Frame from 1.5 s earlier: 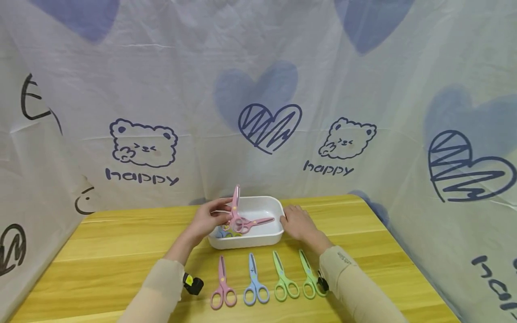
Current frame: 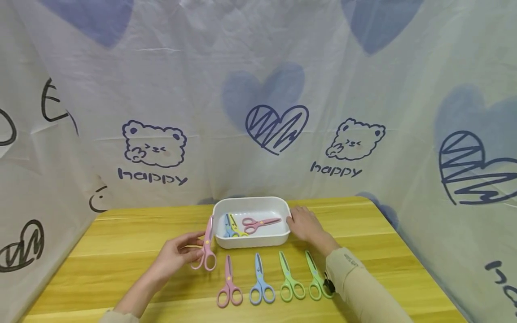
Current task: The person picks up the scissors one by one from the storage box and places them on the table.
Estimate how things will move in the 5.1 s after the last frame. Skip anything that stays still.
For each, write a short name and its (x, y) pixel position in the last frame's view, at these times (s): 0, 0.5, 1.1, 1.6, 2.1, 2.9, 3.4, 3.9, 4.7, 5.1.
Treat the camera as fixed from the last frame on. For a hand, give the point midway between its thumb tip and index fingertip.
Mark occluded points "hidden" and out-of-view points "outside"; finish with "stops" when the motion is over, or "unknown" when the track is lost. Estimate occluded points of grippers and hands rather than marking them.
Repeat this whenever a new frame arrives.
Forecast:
pink scissors: (207, 246) (202, 263) (203, 278) (204, 280) (204, 281) (204, 282) stops
left hand: (205, 237) (201, 254) (201, 267) (200, 271) (201, 274) (202, 273) (205, 252) (219, 228) (244, 208) (250, 209)

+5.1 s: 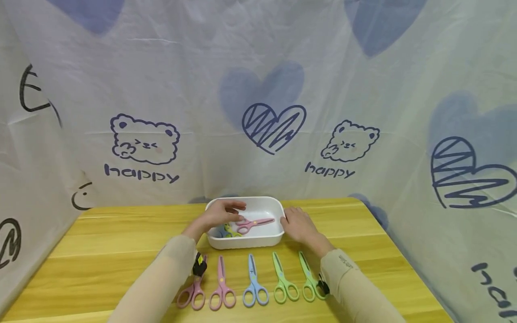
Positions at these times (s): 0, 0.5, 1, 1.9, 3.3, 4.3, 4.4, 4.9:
pink scissors: (254, 223) (254, 223) (253, 223) (252, 222) (250, 214) (248, 212) stops
left hand: (244, 209) (246, 218) (245, 222) (245, 219) (244, 211) (242, 210) (241, 209) (238, 211)

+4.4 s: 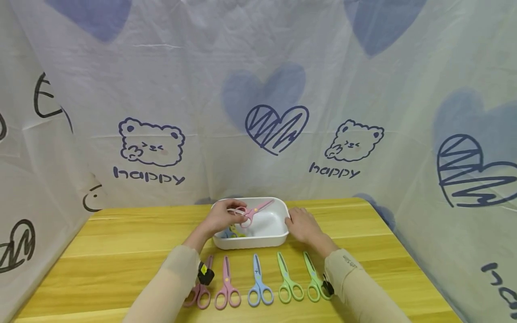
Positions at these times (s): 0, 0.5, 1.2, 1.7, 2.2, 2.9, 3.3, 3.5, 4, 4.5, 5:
pink scissors: (252, 213) (249, 212) (237, 214) (233, 216) (227, 217) (215, 226) (204, 231) (199, 235) (185, 246) (178, 258) (176, 268)
left hand: (246, 210) (242, 211) (231, 215) (226, 217) (221, 220) (208, 228) (198, 233) (194, 236) (182, 245) (174, 257) (172, 269)

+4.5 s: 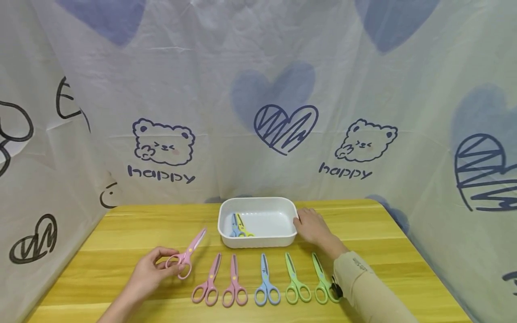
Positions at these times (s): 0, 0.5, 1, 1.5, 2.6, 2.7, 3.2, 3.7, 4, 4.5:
pink scissors: (187, 255) (186, 266) (184, 275) (185, 279) (182, 282) (182, 282) (167, 285) stops
left hand: (184, 253) (182, 265) (181, 271) (179, 280) (178, 283) (178, 283) (177, 272) (194, 242) (211, 227) (232, 205)

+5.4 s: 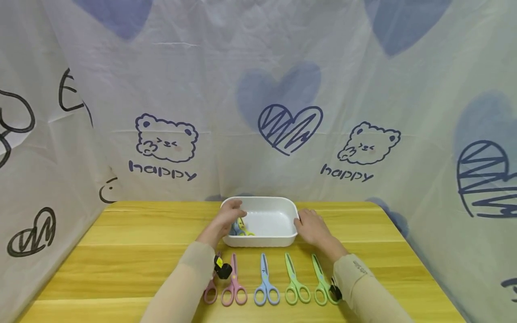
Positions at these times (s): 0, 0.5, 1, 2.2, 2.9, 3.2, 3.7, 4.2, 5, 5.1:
blue scissors: (236, 229) (241, 228) (250, 226) (254, 224) (254, 221) (255, 219) (254, 218) (254, 215) (250, 213) (250, 213)
left hand: (243, 206) (248, 211) (250, 218) (255, 219) (257, 215) (256, 213) (256, 209) (257, 206) (252, 203) (251, 203)

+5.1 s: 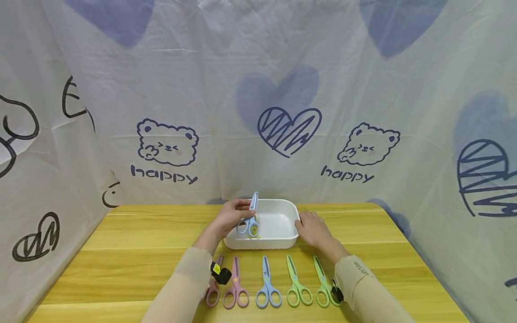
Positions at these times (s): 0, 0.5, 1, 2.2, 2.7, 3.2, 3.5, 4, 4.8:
blue scissors: (251, 215) (245, 218) (236, 222) (208, 236) (193, 243) (179, 249) (169, 257) (156, 270) (148, 277)
left hand: (252, 206) (246, 206) (237, 210) (211, 224) (198, 231) (184, 236) (176, 242) (164, 254) (156, 260)

